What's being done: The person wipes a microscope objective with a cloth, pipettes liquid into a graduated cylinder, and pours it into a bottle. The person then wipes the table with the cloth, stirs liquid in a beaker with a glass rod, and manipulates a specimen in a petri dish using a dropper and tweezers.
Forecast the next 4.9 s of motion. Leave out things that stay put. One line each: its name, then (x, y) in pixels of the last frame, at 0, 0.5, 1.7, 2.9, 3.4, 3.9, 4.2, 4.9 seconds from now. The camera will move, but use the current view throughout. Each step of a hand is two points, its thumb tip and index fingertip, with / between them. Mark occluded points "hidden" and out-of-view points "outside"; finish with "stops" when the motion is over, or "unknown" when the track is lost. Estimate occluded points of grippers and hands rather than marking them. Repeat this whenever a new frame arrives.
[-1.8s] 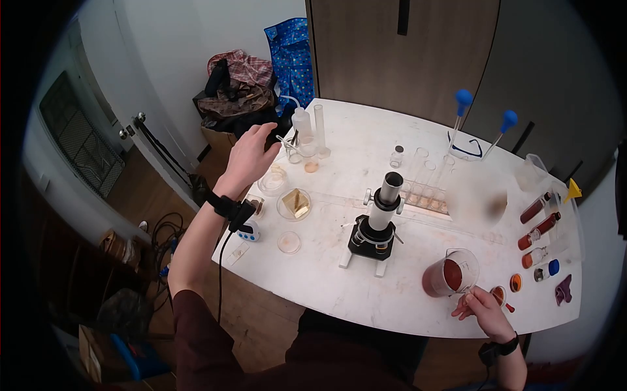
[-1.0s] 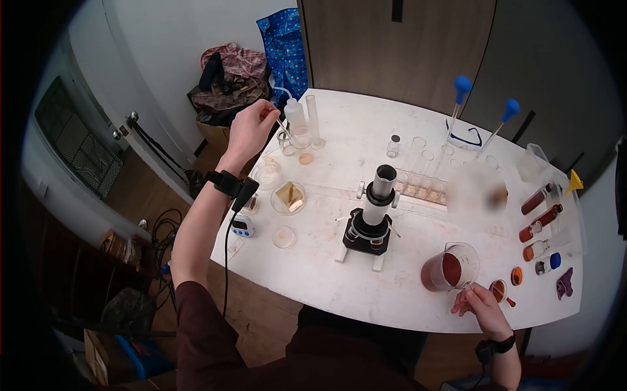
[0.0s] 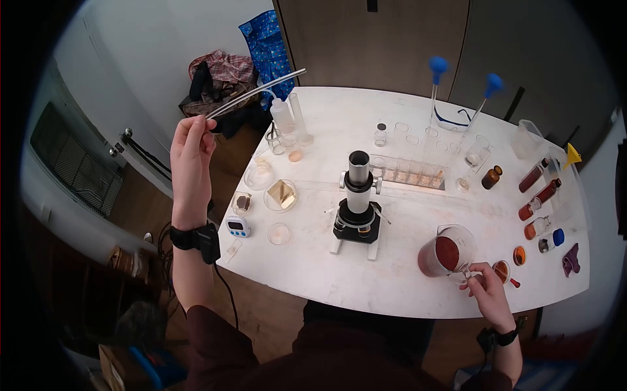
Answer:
glass stirring rod: (255, 92) (450, 244) (481, 238) (476, 238) (476, 239) (476, 242) (474, 245) (475, 238)
left hand: (198, 117)/(205, 121) (384, 290)/(373, 283) (305, 263)/(306, 259) stops
right hand: (469, 281)/(466, 276) (456, 309)/(470, 279) (490, 233)/(490, 232) (477, 237)/(478, 237) (479, 237)/(481, 237) (477, 241)/(479, 238) (477, 246)/(479, 243) (476, 238)/(480, 230)

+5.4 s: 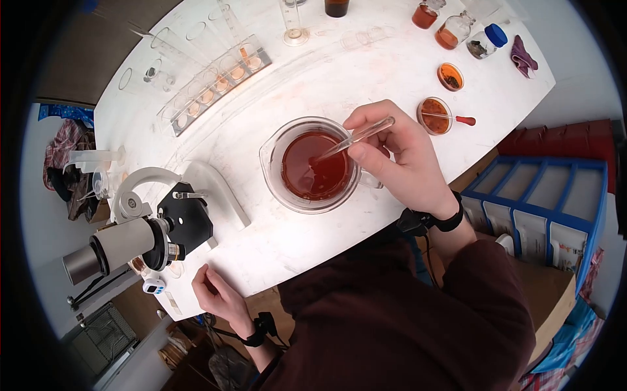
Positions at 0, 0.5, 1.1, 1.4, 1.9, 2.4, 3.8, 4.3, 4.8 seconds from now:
petri dish with red-stained specimen: (434, 115) (434, 115) (434, 115) (434, 115) (429, 117) (445, 149) (280, 248) (232, 193) (215, 126)
glass dropper with red bulb: (451, 117) (451, 117) (451, 117) (451, 117) (429, 124) (445, 159) (283, 290) (180, 258) outside
left hand: (207, 272)/(204, 266) (207, 271)/(206, 267) (212, 271)/(211, 267) (214, 273)/(214, 269) (215, 272)/(212, 270) (237, 282)/(231, 279) (208, 260)/(266, 179) (137, 201)/(221, 120) (123, 136)/(207, 69)
right hand: (348, 151)/(348, 128) (357, 167)/(356, 138) (459, 133)/(476, 107) (444, 136)/(461, 100) (433, 135)/(434, 91) (450, 166)/(452, 117) (348, 259)/(286, 164) (342, 137)/(313, 90) outside

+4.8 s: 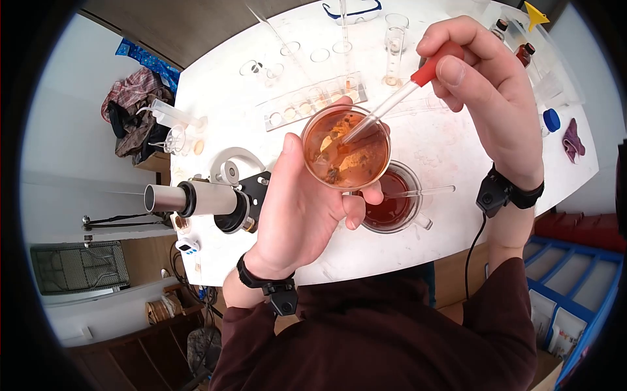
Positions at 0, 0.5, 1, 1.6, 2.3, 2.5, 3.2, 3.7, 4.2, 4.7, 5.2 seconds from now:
petri dish with red-stained specimen: (346, 148) (349, 150) (347, 150) (351, 154) stops
glass dropper with red bulb: (404, 92) (418, 84) (441, 98) (422, 94) (392, 109) (399, 111) (397, 120) (397, 120) (399, 107) (399, 109) (414, 94)
left hand: (276, 124)/(343, 102) (264, 122)/(348, 104) (279, 109)/(342, 104) (281, 112)/(347, 107) (285, 109)/(348, 110) (284, 110)/(348, 108) (285, 111)/(351, 110) (290, 111)/(357, 115) (287, 110)/(361, 116) stops
right hand: (443, 66)/(421, 50) (463, 68)/(441, 36) (494, 68)/(456, 34) (465, 78)/(434, 42) (427, 94)/(418, 54) (433, 99)/(423, 61) (433, 102)/(422, 59) (427, 105)/(419, 63) (433, 92)/(423, 50) (431, 95)/(427, 56) (462, 99)/(442, 45)

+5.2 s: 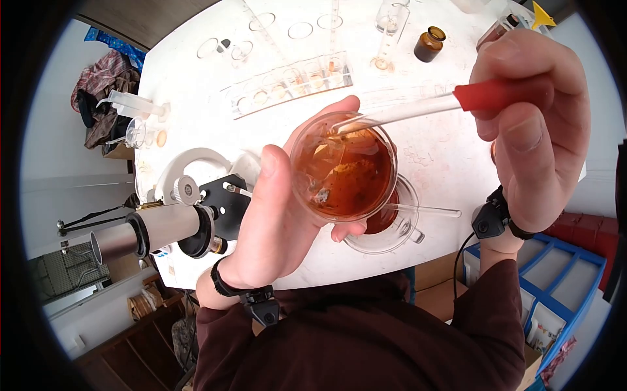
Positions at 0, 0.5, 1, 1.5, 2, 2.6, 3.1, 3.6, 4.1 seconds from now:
petri dish with red-stained specimen: (344, 167) (343, 166) (340, 164) (336, 159) (336, 149) (340, 150) (343, 152) stops
glass dropper with red bulb: (439, 103) (421, 108) (433, 106) (425, 117) (417, 107) hidden hidden hidden (419, 108)
left hand: (246, 132)/(348, 114) (254, 128)/(345, 113) (253, 126)/(341, 110) (243, 118)/(331, 97) (257, 127)/(320, 94) (268, 129)/(322, 97) (274, 128)/(326, 101) (264, 132)/(329, 102) (262, 128)/(334, 105)
right hand: (522, 142)/(495, 48) (494, 141)/(477, 56) (499, 128)/(493, 64) (489, 122)/(477, 66) (454, 116)/(454, 70) unknown

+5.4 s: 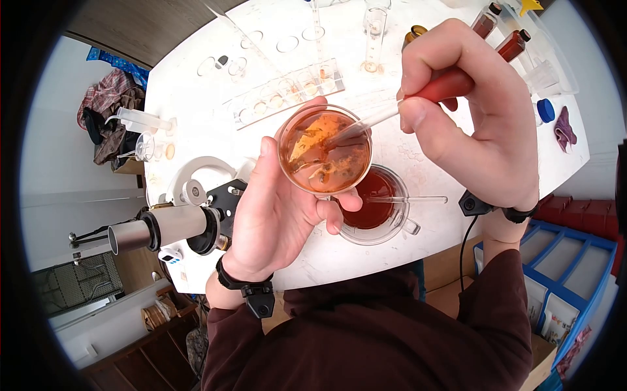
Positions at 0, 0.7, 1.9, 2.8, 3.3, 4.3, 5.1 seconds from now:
petri dish with red-stained specimen: hidden (330, 151) (320, 147) (320, 148) (321, 148) (311, 181) (282, 280)
glass dropper with red bulb: (394, 110) (378, 102) (396, 117) (395, 127) (378, 106) (348, 168) (292, 298)
right hand: (412, 114)/(417, 93) (402, 103)/(404, 83) (430, 124)/(427, 97) (423, 140)/(415, 118) (406, 120)/(397, 96) (372, 171)/(367, 158) (315, 308)/(302, 304)

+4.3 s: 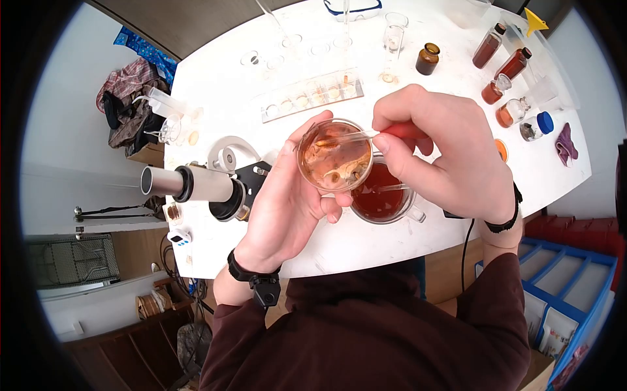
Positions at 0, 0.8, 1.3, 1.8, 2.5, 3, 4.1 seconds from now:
petri dish with red-stained specimen: (335, 155) (297, 257) (286, 253) (285, 254) (276, 248) stops
glass dropper with red bulb: (370, 135) (301, 277) (285, 271) (287, 264) (287, 255) stops
left hand: (277, 135)/(323, 115) (275, 275)/(282, 243) (291, 279)/(272, 239) (285, 274)/(266, 242) (276, 271)/(250, 236) (146, 204)/(142, 192) (146, 132)/(148, 138)
right hand: (388, 140)/(385, 127) (322, 290)/(311, 283) (296, 280)/(292, 273) (293, 270)/(292, 262) (297, 263)/(291, 255) stops

